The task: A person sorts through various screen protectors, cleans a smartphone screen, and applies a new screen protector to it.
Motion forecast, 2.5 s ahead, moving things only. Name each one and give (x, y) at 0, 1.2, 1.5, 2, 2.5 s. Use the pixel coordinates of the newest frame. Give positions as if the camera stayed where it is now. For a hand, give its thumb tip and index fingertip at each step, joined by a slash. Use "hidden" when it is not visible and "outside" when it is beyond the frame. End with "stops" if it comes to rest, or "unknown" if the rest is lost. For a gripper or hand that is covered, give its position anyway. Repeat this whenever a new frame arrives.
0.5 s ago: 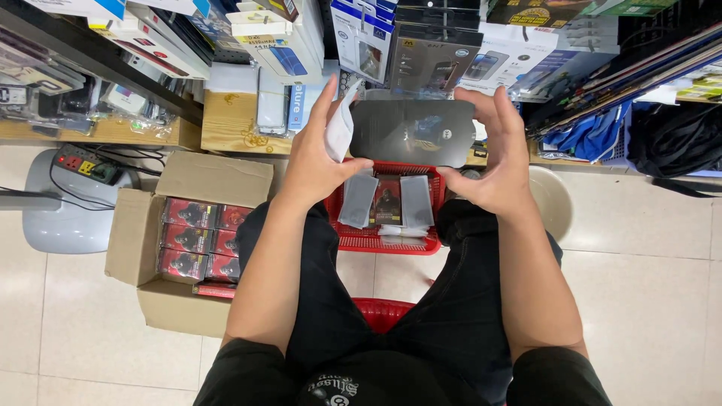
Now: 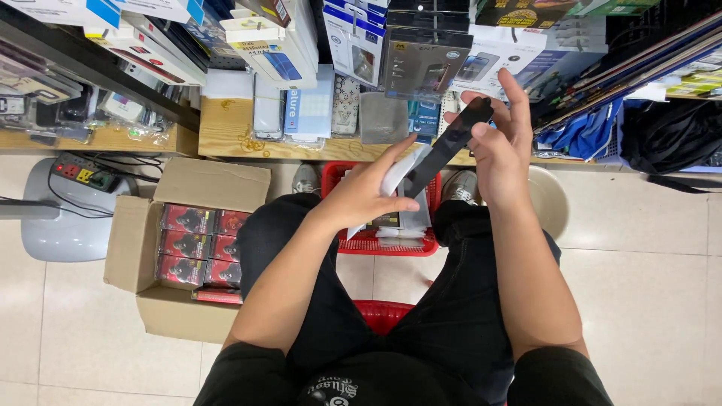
black glass screen protector: (447, 147) (495, 147) (466, 164) (468, 164) (464, 168)
white paper sleeve: (395, 178) (385, 176) (377, 168) (384, 168) (393, 174)
left hand: (416, 206)/(414, 138) (390, 157)/(411, 155) (376, 152)/(392, 140) (385, 153)/(390, 158) (395, 160)/(392, 154)
right hand: (476, 125)/(502, 75) (576, 120)/(506, 71) (541, 131)/(458, 94) (552, 123)/(466, 88) (542, 136)/(451, 104)

